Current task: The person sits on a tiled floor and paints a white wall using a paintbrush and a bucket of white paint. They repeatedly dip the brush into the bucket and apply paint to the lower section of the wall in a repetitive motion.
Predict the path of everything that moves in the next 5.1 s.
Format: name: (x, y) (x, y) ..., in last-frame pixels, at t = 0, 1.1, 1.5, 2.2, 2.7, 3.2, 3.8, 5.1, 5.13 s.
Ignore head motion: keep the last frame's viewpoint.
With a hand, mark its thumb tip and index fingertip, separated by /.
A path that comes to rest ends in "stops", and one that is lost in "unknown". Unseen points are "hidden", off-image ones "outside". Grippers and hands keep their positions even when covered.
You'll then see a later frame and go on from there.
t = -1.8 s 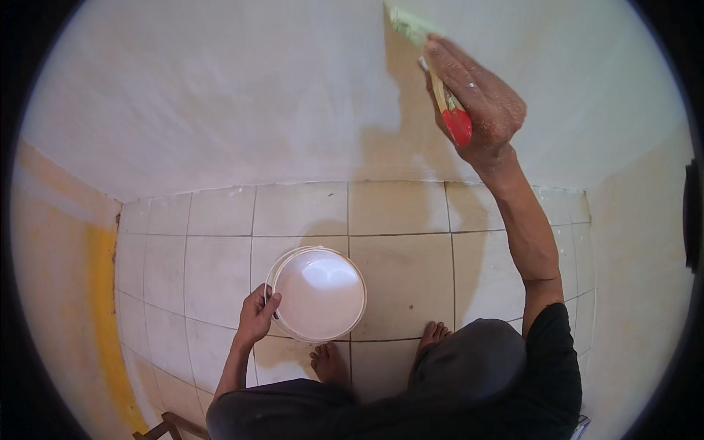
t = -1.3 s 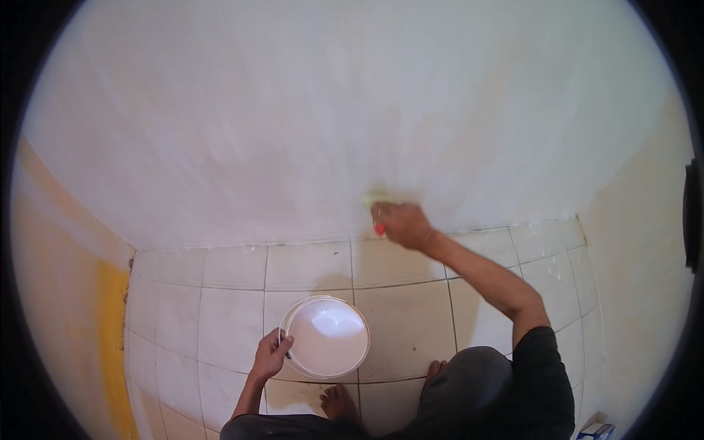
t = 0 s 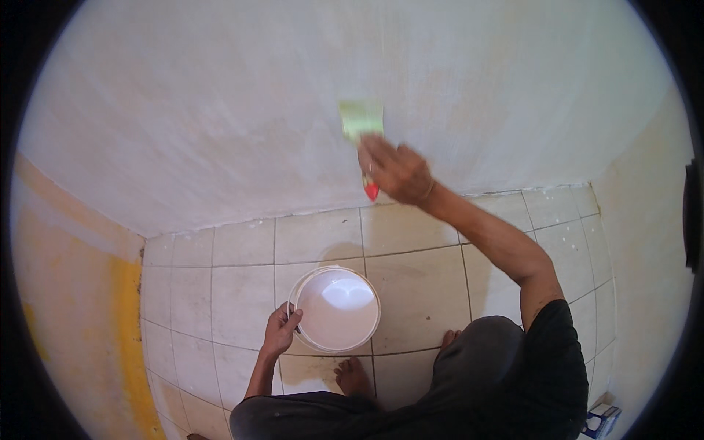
paintbrush with red-tipped handle: (365, 146) (381, 293) (392, 288) (413, 284) (401, 289) (407, 302) (408, 289) (428, 179) (431, 176)
white plastic paint bucket: (337, 309) (372, 314) (387, 309) (381, 303) (383, 302) (380, 300) (380, 300) (359, 308) (359, 308)
left hand: (300, 310)/(297, 319) (347, 303)/(337, 310) (367, 298)/(361, 299) (359, 291)/(349, 299) (362, 289)/(356, 291) (356, 286)/(344, 294) (354, 285)/(342, 294) (324, 299)/(315, 309) (323, 299)/(314, 309)
right hand: (370, 161)/(368, 150) (378, 301)/(385, 288) (390, 296)/(396, 283) (410, 293)/(414, 283) (402, 299)/(405, 289) (407, 310)/(413, 301) (408, 300)/(410, 290) (437, 185)/(423, 173) (438, 184)/(425, 171)

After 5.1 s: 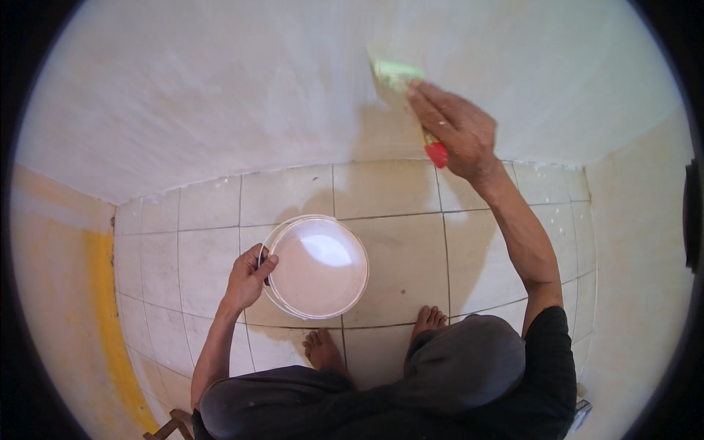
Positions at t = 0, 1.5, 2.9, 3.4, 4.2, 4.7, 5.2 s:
paintbrush with red-tipped handle: (416, 106) (359, 115) (389, 17) (323, 262) (343, 254) (351, 262) (342, 277)
white plastic paint bucket: (318, 267) (309, 270) (308, 272) (301, 284) (321, 280) (325, 267) (323, 268)
left hand: (276, 256)/(266, 268) (270, 258)/(261, 270) (270, 259)/(263, 269) (273, 264)/(264, 266) (302, 259)/(293, 258) (307, 246)/(298, 248) (300, 247)/(298, 243)
right hand: (422, 118)/(409, 96) (369, 126)/(362, 118) (387, 36)/(385, 6) (319, 269)/(330, 260) (340, 262)/(345, 249) (341, 269)/(358, 256) (342, 286)/(350, 275)

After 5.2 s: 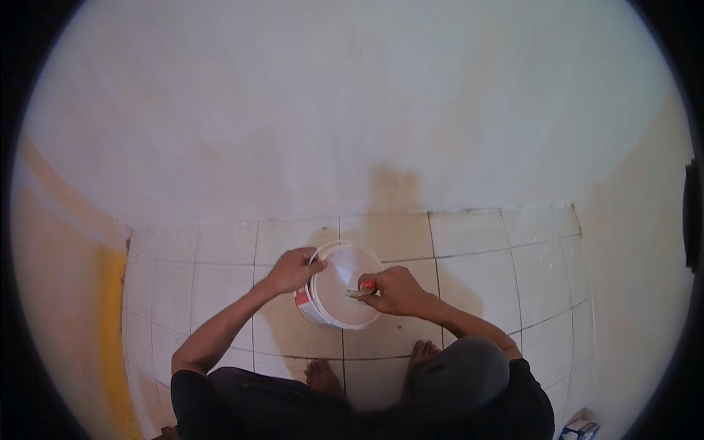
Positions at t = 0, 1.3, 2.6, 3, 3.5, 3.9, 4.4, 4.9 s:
paintbrush with red-tipped handle: (361, 290) (412, 194) (427, 127) (402, 205) (425, 122) (394, 208) (408, 133) (399, 224)
left hand: (323, 266)/(320, 264) (316, 266)/(306, 276) (316, 269)/(306, 279) (319, 267)/(311, 276) stops
right hand: (361, 298)/(367, 289) (421, 202)/(414, 191) (432, 148)/(424, 131) (408, 212)/(401, 201) (432, 139)/(422, 124) (398, 215)/(393, 207) (414, 149)/(407, 134) (403, 236)/(402, 219)

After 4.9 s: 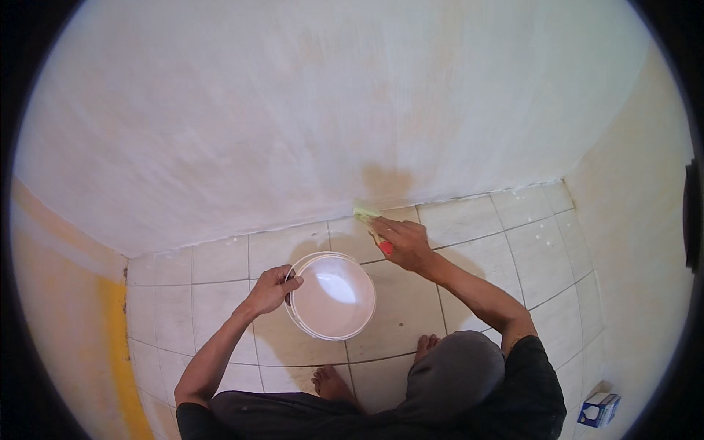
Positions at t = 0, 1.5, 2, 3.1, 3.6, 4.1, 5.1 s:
paintbrush with red-tipped handle: (373, 229) (346, 281) (351, 276) (375, 271) (405, 158) (394, 225) (377, 230)
right hand: (379, 241)/(375, 224) (342, 287)/(350, 280) (350, 286)/(354, 277) (374, 275)/(377, 269) (418, 168)/(406, 153) (399, 235)/(391, 224) (381, 237)/(375, 227)

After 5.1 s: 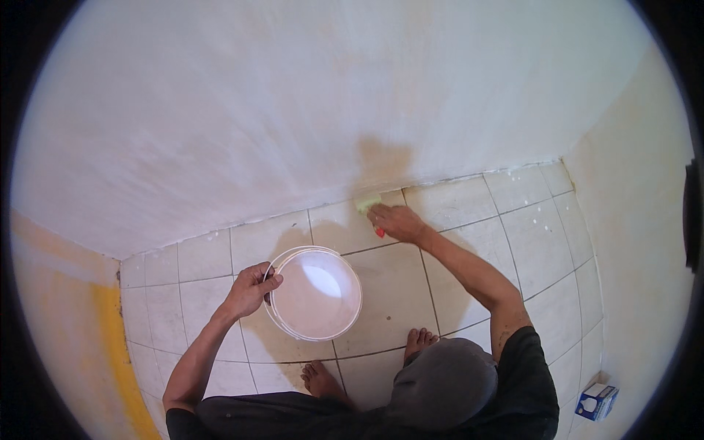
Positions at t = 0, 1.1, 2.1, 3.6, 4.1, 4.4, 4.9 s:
paintbrush with red-tipped handle: (374, 216) (349, 157) (400, 150) (338, 278) stops
left hand: (280, 276)/(271, 286) (282, 277)/(274, 288) (279, 276)/(272, 285) (286, 275)/(283, 275) (296, 273)/(290, 276) stops
right hand: (379, 222)/(372, 212) (357, 164)/(345, 149) (411, 165)/(399, 148) (337, 285)/(342, 272) (329, 282)/(339, 272) stops

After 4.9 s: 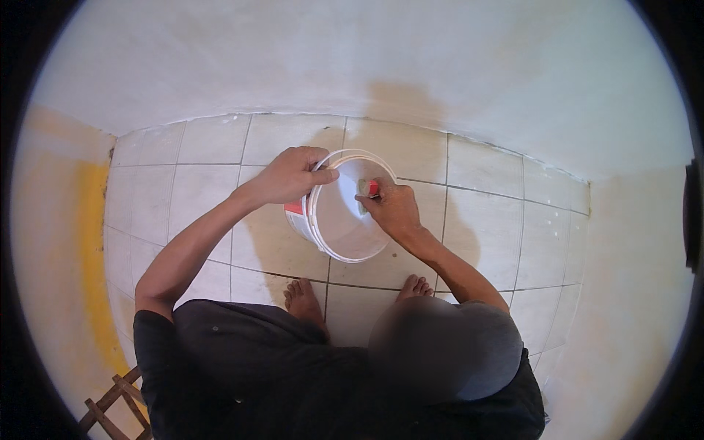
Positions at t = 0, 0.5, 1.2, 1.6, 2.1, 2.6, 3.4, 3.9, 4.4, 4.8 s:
paintbrush with red-tipped handle: (368, 192) (372, 192) (373, 193) (370, 219) (446, 187) (489, 122) (469, 130) (481, 116) (487, 98) (473, 112)
left hand: (336, 174)/(320, 179) (330, 176)/(313, 182) (325, 174)/(309, 181) (325, 173)/(312, 180) (322, 172)/(304, 180) (314, 173)/(300, 181) stops
right hand: (358, 196)/(373, 191) (363, 203)/(375, 197) (367, 205)/(377, 194) (369, 224)/(377, 216) (444, 190)/(446, 182) (489, 134)/(491, 115) (471, 139)/(468, 125) (480, 137)/(481, 121) (488, 113)/(488, 96) (473, 133)/(474, 116)

